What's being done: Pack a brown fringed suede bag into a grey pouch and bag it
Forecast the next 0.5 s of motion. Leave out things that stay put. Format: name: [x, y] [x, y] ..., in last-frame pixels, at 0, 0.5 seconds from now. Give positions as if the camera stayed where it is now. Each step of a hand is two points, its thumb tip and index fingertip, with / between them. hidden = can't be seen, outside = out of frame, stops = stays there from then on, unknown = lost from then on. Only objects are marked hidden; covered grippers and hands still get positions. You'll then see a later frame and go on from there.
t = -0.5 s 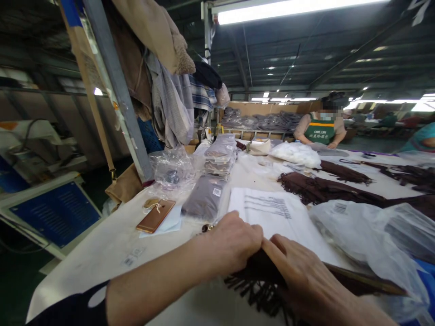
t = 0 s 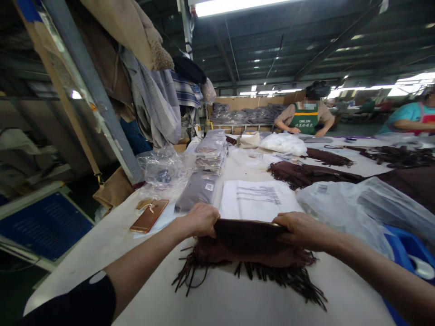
brown fringed fabric item: [250, 246] [254, 232]
left hand: [214, 237]/[214, 227] [200, 204]/[202, 205]
right hand: [284, 237]/[280, 238] [311, 225]/[308, 230]

